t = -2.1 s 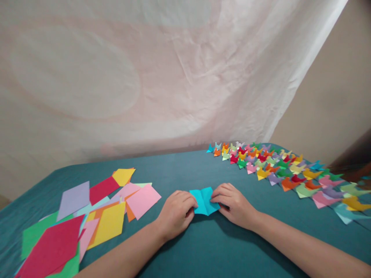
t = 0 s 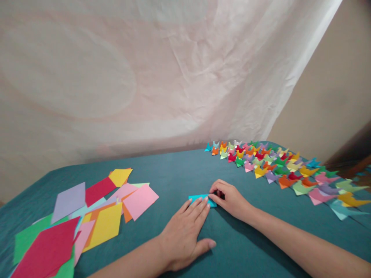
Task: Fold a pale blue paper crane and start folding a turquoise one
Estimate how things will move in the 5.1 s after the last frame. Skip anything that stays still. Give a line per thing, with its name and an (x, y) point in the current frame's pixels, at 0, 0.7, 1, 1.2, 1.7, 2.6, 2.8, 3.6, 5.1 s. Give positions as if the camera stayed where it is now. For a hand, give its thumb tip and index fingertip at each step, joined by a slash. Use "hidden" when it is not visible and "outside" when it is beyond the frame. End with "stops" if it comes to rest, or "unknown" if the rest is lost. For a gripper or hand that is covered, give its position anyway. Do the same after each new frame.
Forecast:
right hand: (211, 195)/(211, 196) (212, 198)/(210, 197) (212, 197)/(210, 196) (212, 195)/(211, 197) (215, 193)/(213, 196) (218, 194)/(210, 195) (215, 199)/(207, 198) (213, 203)/(207, 199) (216, 217)/(203, 212)

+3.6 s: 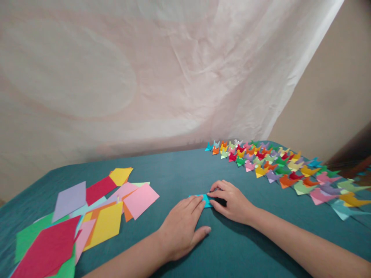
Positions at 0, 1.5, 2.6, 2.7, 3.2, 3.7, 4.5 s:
left hand: (210, 231)/(208, 204) (201, 219)/(206, 203) (202, 221)/(210, 208) (203, 221)/(209, 209) (198, 218)/(197, 213) (197, 220)/(195, 212) (199, 215)/(194, 219)
right hand: (213, 202)/(207, 198) (217, 216)/(204, 211) (224, 215)/(216, 212) (224, 216)/(216, 211) (225, 217)/(217, 213) (221, 212)/(219, 215) (210, 206)/(204, 193)

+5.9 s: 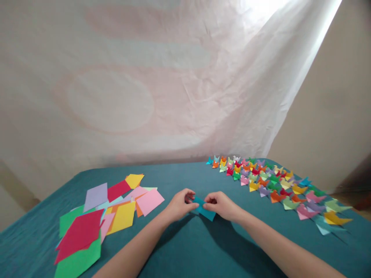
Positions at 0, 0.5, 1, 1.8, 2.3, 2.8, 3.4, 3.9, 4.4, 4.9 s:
left hand: (198, 206)/(196, 196) (201, 203)/(200, 206) (203, 207)/(200, 199) (200, 203)/(202, 197) (200, 203)/(202, 196) (200, 200)/(202, 196) (200, 201)/(202, 196) (201, 203)/(203, 197) stops
right hand: (203, 206)/(205, 209) (206, 205)/(206, 212) (210, 201)/(213, 201) (213, 201)/(213, 196) (211, 202)/(211, 200) (210, 205)/(210, 199) (209, 205)/(209, 199) stops

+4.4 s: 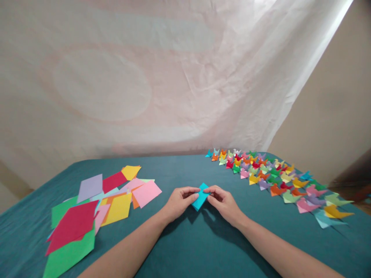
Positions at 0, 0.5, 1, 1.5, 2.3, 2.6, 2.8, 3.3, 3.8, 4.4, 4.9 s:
left hand: (200, 197)/(201, 191) (200, 198)/(202, 192) (202, 201)/(203, 195) (201, 200)/(202, 199) (199, 193)/(199, 197) (198, 192)/(198, 196) (198, 193)/(199, 197) (199, 196)/(200, 197) (199, 195)/(200, 197) (200, 198)/(201, 191) (199, 196)/(202, 196)

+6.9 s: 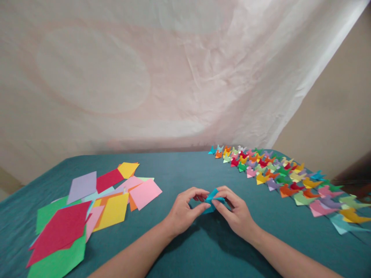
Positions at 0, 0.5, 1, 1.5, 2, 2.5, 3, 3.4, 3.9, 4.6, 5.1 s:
turquoise origami paper: (213, 200) (210, 202) (210, 205) (208, 208) (209, 210) (208, 211) (206, 205) (205, 204) (206, 205) (206, 204) (209, 195)
left hand: (209, 205)/(210, 197) (208, 202)/(209, 204) (207, 202)/(207, 206) (208, 201)/(207, 206) (208, 201)/(207, 207) (208, 201)/(209, 208) (206, 198)/(205, 205) (203, 196)/(203, 202) (206, 199)/(206, 206) (205, 199)/(205, 205) (200, 193)/(204, 190)
right hand: (216, 202)/(215, 203) (214, 203)/(213, 205) (217, 200)/(218, 192) (213, 202)/(214, 207) (214, 202)/(213, 208) (213, 202)/(212, 208) (211, 203)/(213, 211) (211, 201)/(214, 211) (211, 202)/(213, 208) (211, 203)/(210, 206) (213, 195)/(215, 202)

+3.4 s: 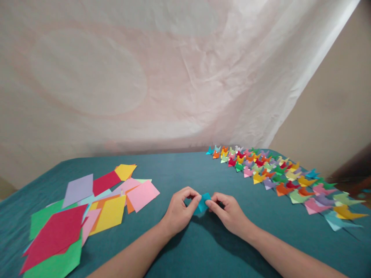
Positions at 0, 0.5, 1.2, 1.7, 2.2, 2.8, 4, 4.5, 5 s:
turquoise origami paper: (202, 205) (203, 206) (204, 205) (206, 196) (206, 196) (207, 198) (207, 197) (206, 200) (206, 201)
left hand: (201, 196)/(201, 202) (203, 199)/(203, 206) (202, 199)/(203, 206) (198, 194)/(201, 190) (202, 200)/(206, 190) (204, 202)/(208, 192) (206, 205)/(210, 199) stops
right hand: (208, 202)/(211, 212) (208, 203)/(210, 208) (208, 203)/(207, 207) (211, 196)/(212, 203) (210, 196)/(209, 200) (212, 195)/(206, 197) (210, 198)/(204, 197) (209, 202)/(203, 202) (209, 202)/(203, 204)

